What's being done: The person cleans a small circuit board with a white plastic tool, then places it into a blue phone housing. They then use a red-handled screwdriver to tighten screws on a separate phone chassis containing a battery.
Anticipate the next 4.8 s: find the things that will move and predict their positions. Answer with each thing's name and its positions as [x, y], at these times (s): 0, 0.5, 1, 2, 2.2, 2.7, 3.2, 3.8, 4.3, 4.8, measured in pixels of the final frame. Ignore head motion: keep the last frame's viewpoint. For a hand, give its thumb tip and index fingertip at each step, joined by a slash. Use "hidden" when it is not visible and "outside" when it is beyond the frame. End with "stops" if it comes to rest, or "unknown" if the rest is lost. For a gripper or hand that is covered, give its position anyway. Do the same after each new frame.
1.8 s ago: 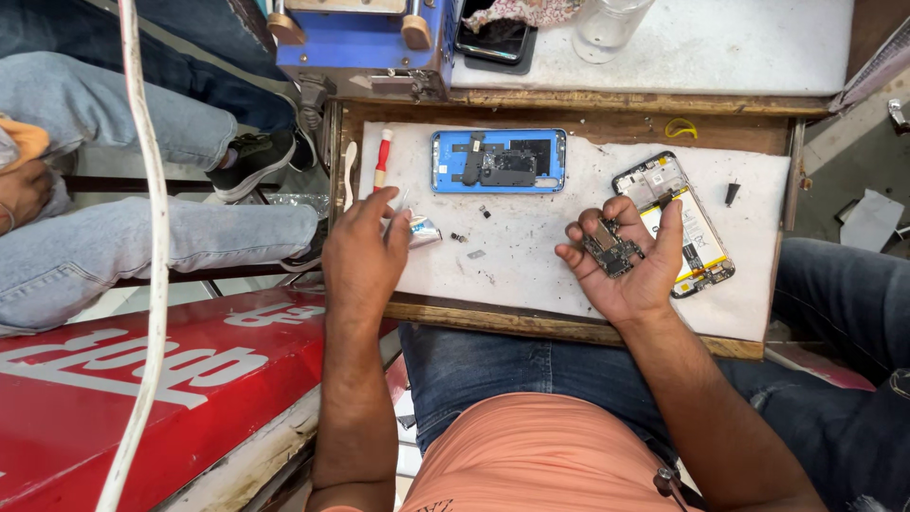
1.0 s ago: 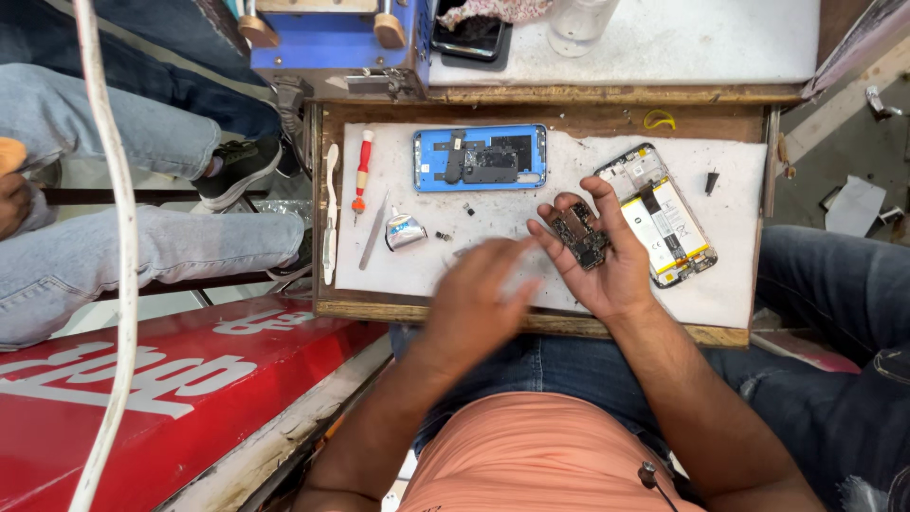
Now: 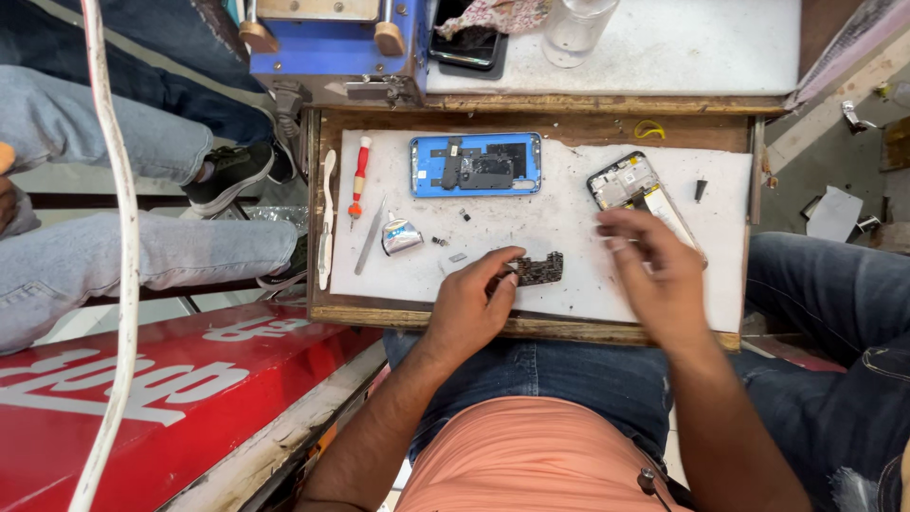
small black circuit board: [535, 269] [533, 268] [533, 268] [536, 257] [532, 252] [540, 251] [531, 249] [407, 173] [400, 165] [400, 165]
phone chassis with battery: [647, 210] [638, 220] [641, 223] [637, 213] [637, 213] [637, 213] [637, 213] [637, 211] [623, 216] [597, 211]
small black speaker module: [451, 164] [451, 164] [451, 164] [451, 164] [451, 164] [451, 164] [451, 164] [451, 164] [453, 156] [469, 171]
left hand: [514, 278]/[521, 247] [503, 279]/[496, 247] [455, 272]/[449, 247] [529, 280]/[513, 253] [523, 278]/[502, 255] [427, 247]/[419, 232] [494, 274]/[484, 239] [419, 207]/[394, 179] [459, 186]/[444, 154] [468, 182]/[460, 167]
right hand: [616, 243]/[612, 216] [635, 261]/[664, 202] [625, 252]/[661, 183] [710, 217]/[707, 202] [598, 259]/[603, 221] [557, 257]/[554, 228] [558, 252]/[547, 219] [623, 263]/[623, 229] [617, 293]/[620, 246] [603, 285]/[587, 263]

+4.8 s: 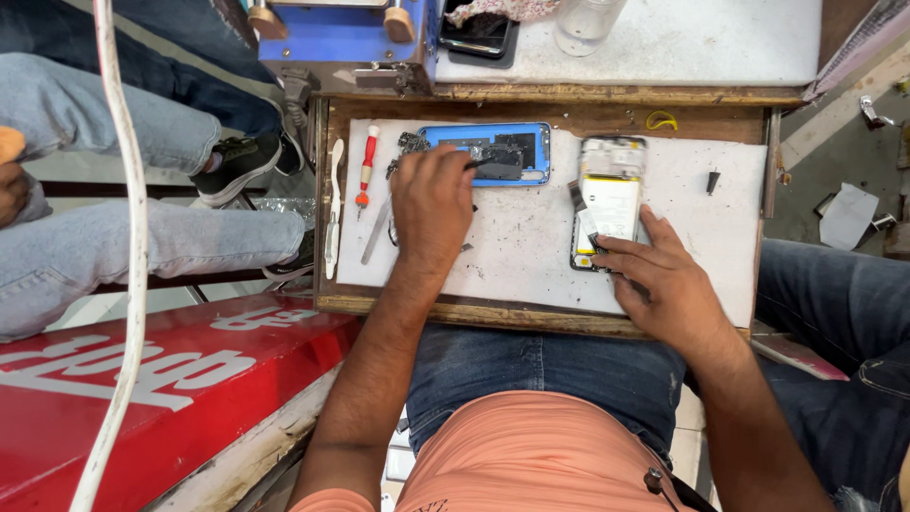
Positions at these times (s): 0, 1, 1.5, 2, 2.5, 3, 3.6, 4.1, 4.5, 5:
small black speaker module: [478, 162] [510, 155] [510, 159] [509, 157] [508, 156] [513, 153] [544, 137] [546, 136] [537, 143] [541, 152]
white plastic toothbrush: [334, 209] [334, 209] [334, 209] [334, 209] [334, 209] [334, 209] [337, 160] [335, 174] [435, 193] [493, 174]
left hand: [476, 173]/[468, 158] [506, 161]/[504, 145] [497, 154]/[490, 147] [492, 158]/[487, 147] [487, 154]/[481, 142] [492, 151]/[485, 144] [365, 170]/[350, 152] [342, 176]/[326, 170] [444, 191]/[442, 156] [493, 194]/[502, 133]
right hand: [612, 279]/[595, 256] [527, 170]/[524, 142] [532, 171]/[528, 148] [525, 173]/[522, 151] [521, 170]/[520, 149] [526, 167]/[526, 148] [557, 152]/[553, 120] [559, 145]/[535, 127] [556, 152]/[528, 129] [541, 162]/[546, 153]

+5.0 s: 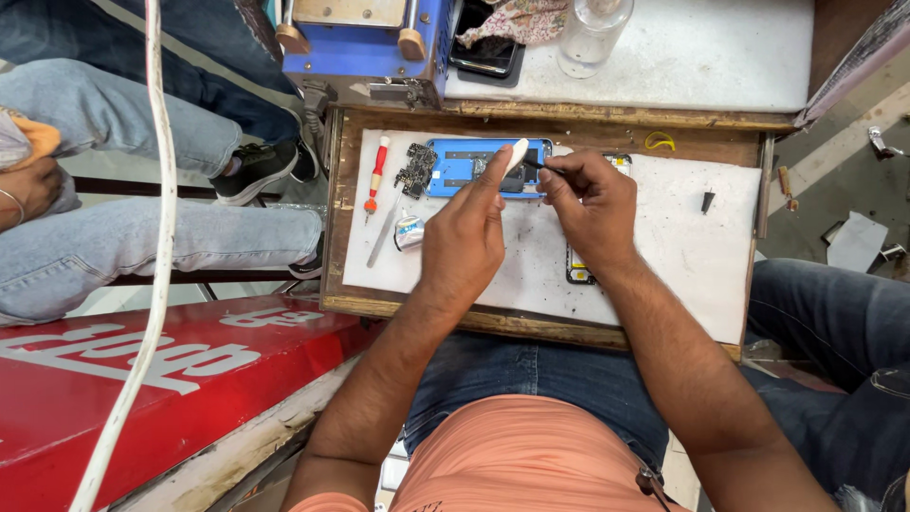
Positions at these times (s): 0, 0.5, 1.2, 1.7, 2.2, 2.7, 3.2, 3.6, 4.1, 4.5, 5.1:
small black speaker module: [542, 166] [547, 169] [545, 173] [537, 179] [535, 180] [537, 176] [540, 175] [541, 174] [615, 201] [651, 238] [579, 289]
white plastic toothbrush: [493, 185] [479, 175] [347, 148] [347, 183] stops
red-handled screwdriver: [375, 178] [375, 178] [375, 178] [391, 170] [364, 154] [379, 167] [450, 197] [452, 214] [372, 191] [371, 201] [368, 208]
left hand: [496, 204]/[505, 147] [490, 197]/[494, 145] [354, 171]/[358, 137] [394, 179]/[373, 170] [370, 170]/[354, 157] [383, 184]/[369, 170] [447, 211]/[442, 189] [460, 221]/[454, 203] [380, 209]/[369, 174] [373, 218]/[361, 189] [534, 311]/[533, 280]
right hand: [543, 176]/[548, 168] [549, 177]/[554, 172] [547, 180]/[552, 177] [539, 186]/[541, 181] [537, 185]/[540, 180] [539, 183]/[540, 175] [540, 182]/[541, 172] [542, 182]/[544, 171] [619, 202]/[623, 193] [665, 247]/[673, 235] [600, 291]/[597, 270]

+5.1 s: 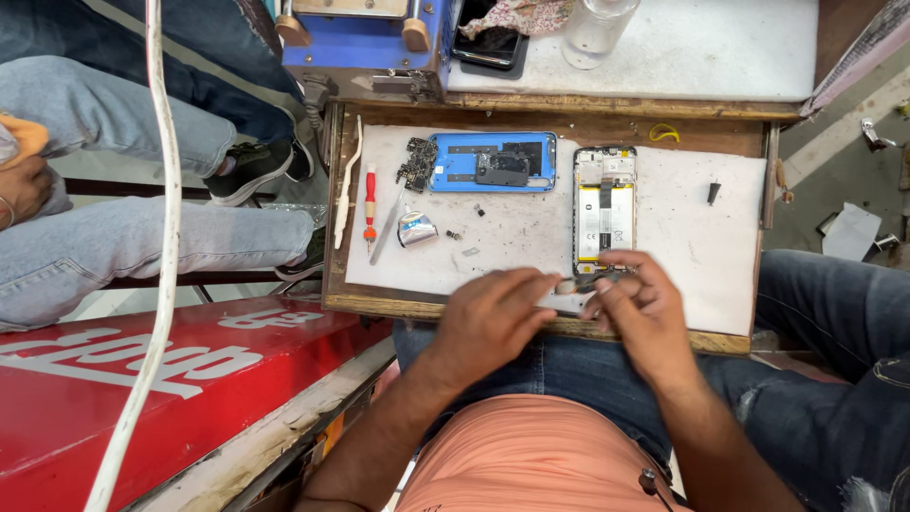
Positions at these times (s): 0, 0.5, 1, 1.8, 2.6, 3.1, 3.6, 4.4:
small black speaker module: [584, 283] [562, 303] [568, 318] [584, 324] [577, 275] [541, 246] [593, 273] [590, 271]
left hand: [541, 306]/[539, 275] [561, 314]/[555, 295] [566, 333]/[563, 302] [545, 314]/[548, 284] [568, 290]/[563, 263] [532, 260]/[534, 232] [576, 284]/[584, 259] [564, 281]/[583, 268]
right hand: [605, 285]/[602, 264] [582, 309]/[575, 312] [586, 316]/[587, 340] [601, 324]/[612, 354] [628, 277]/[629, 265] [598, 300]/[594, 277] [588, 322]/[595, 286] [601, 319]/[604, 285]

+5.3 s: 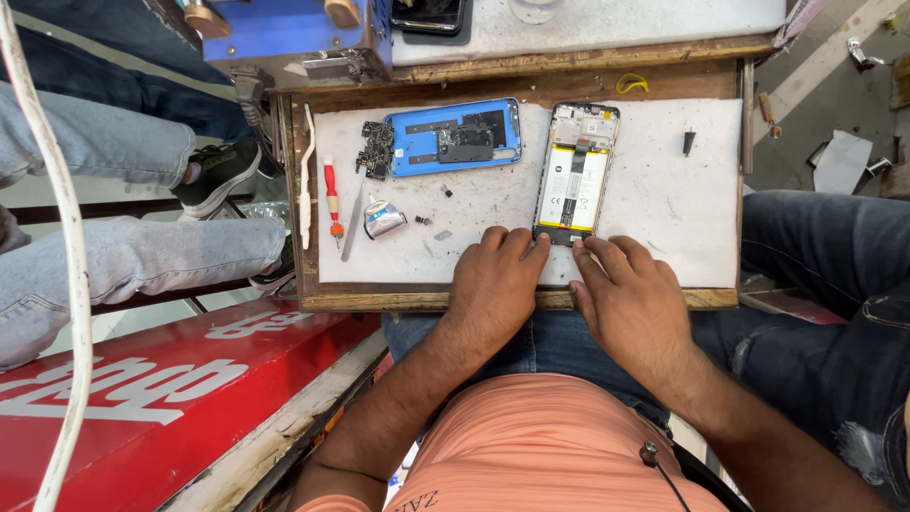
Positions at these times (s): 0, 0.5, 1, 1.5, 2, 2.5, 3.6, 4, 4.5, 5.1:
red-handled screwdriver: [333, 199] [333, 199] [333, 199] [333, 199] [333, 199] [333, 199] [329, 191] [328, 189] [388, 194] [369, 137]
crumpled silver glue tube: [382, 218] [382, 218] [382, 218] [382, 218] [382, 218] [382, 218] [353, 155] stops
left hand: [529, 267]/[542, 237] [529, 273]/[539, 233] [532, 284]/[540, 238] [527, 287]/[541, 235] [528, 270]/[541, 235] [469, 239]/[474, 221] [363, 171]/[331, 140] [335, 206]/[312, 189] [398, 205]/[341, 171] [381, 145]/[326, 110]
right hand: [576, 290]/[580, 247] [563, 301]/[567, 241] [558, 306]/[569, 242] [541, 317]/[561, 245] [536, 314]/[554, 244] [530, 306]/[550, 238] [532, 317]/[549, 237] stops

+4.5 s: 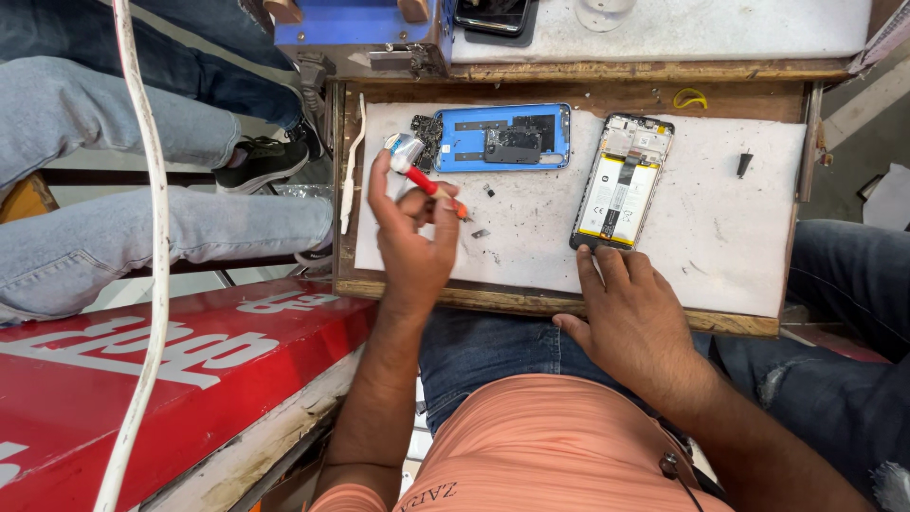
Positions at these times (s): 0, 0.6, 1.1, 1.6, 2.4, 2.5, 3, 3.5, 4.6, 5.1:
red-handled screwdriver: [431, 188] [417, 130] [424, 134] [556, 222] [552, 228] [556, 228] [556, 227] [558, 226] [547, 227] [543, 208]
left hand: [438, 200]/[388, 161] [427, 139]/[379, 101] [433, 141]/[379, 104] [560, 231]/[528, 176] [561, 235]/[529, 187] [564, 237]/[534, 190] [569, 238]/[539, 190] [572, 236]/[541, 185] [565, 231]/[541, 203] [567, 211]/[542, 167]
right hand: [560, 324]/[585, 245] [559, 328]/[583, 248] [558, 324]/[582, 247] [591, 271]/[603, 233] [583, 258]/[598, 251] [582, 259]/[598, 252] [584, 256]/[597, 249] [583, 255]/[596, 246] [574, 286]/[574, 263] [572, 288]/[571, 269]

